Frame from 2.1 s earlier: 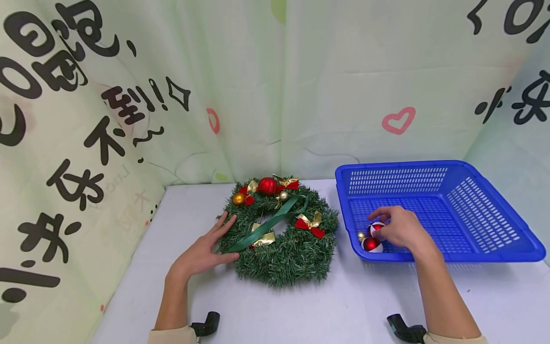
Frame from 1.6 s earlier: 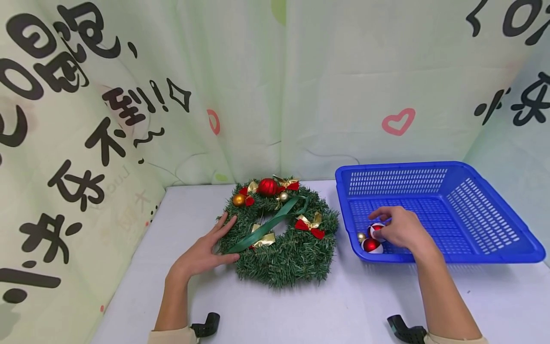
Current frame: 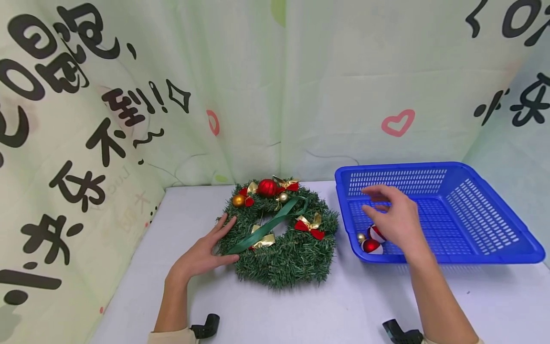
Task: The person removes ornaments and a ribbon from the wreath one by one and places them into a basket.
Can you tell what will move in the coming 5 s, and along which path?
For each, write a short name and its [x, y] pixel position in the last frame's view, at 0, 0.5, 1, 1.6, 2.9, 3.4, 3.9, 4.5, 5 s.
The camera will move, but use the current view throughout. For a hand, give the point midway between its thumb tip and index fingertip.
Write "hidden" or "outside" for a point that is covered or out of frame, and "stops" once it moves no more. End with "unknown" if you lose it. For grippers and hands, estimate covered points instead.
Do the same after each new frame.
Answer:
right hand: [368, 199] [346, 193] [315, 188] [297, 183] [289, 188] [287, 195] stops

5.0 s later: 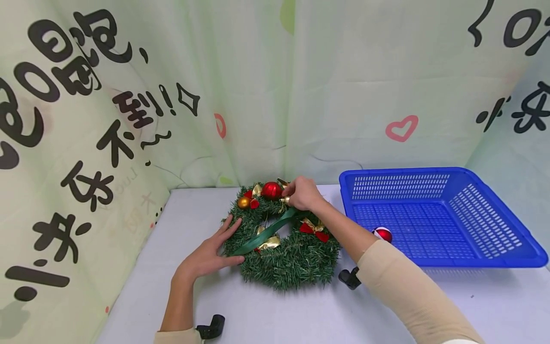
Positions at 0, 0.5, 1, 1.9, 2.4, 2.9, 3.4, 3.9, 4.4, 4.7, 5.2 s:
small gold ball ornament: [287, 200] [287, 196] [289, 191] [294, 193] [302, 197] [310, 200] [323, 203] [335, 206] [348, 206] [358, 206] [369, 209]
right hand: [294, 199] [292, 194] [295, 191] [299, 194] [307, 198] [316, 201] [329, 203] [339, 206] [352, 205] [362, 205] [372, 208]

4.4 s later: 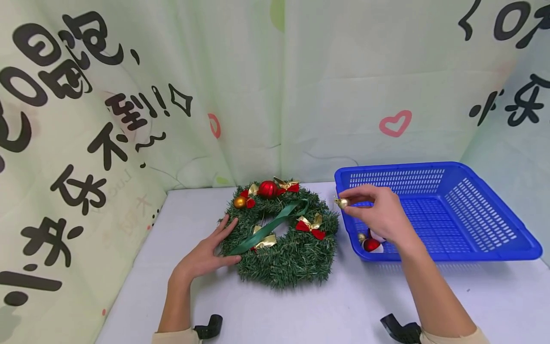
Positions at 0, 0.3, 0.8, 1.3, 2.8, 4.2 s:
small gold ball ornament: [343, 204] [353, 203] [364, 206] [369, 207] [360, 221] [359, 228]
right hand: [347, 203] [357, 202] [367, 205] [372, 208] [363, 221] [363, 219]

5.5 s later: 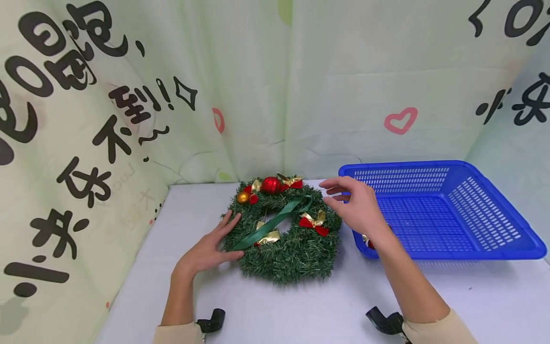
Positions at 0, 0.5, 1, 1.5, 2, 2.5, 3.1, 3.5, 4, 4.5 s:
right hand: [329, 192] [301, 185] [286, 183] [281, 181] [278, 182] [277, 184] [276, 184] [276, 183] [279, 181] [283, 178]

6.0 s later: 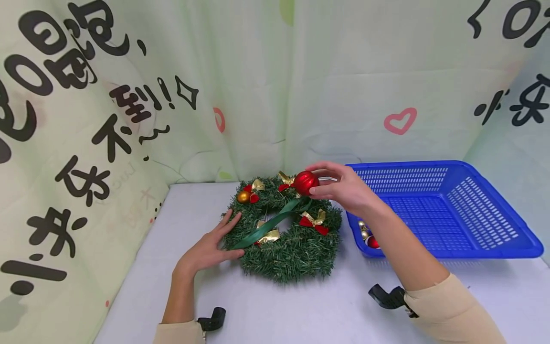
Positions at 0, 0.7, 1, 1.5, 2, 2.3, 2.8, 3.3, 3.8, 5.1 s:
large red ribbed ball ornament: [306, 183] [333, 188] [346, 190] [370, 200] [388, 209] [390, 213] [396, 219] [399, 227] [396, 239] [395, 239]
right hand: [315, 180] [341, 185] [353, 187] [379, 196] [395, 205] [398, 209] [402, 215] [404, 224] [408, 235] [401, 224]

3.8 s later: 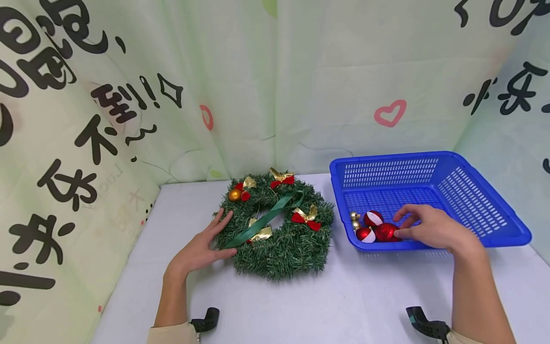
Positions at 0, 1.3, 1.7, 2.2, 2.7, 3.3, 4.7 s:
right hand: [400, 228] [393, 217] [375, 202] [342, 196] [295, 181] [261, 177] [242, 191]

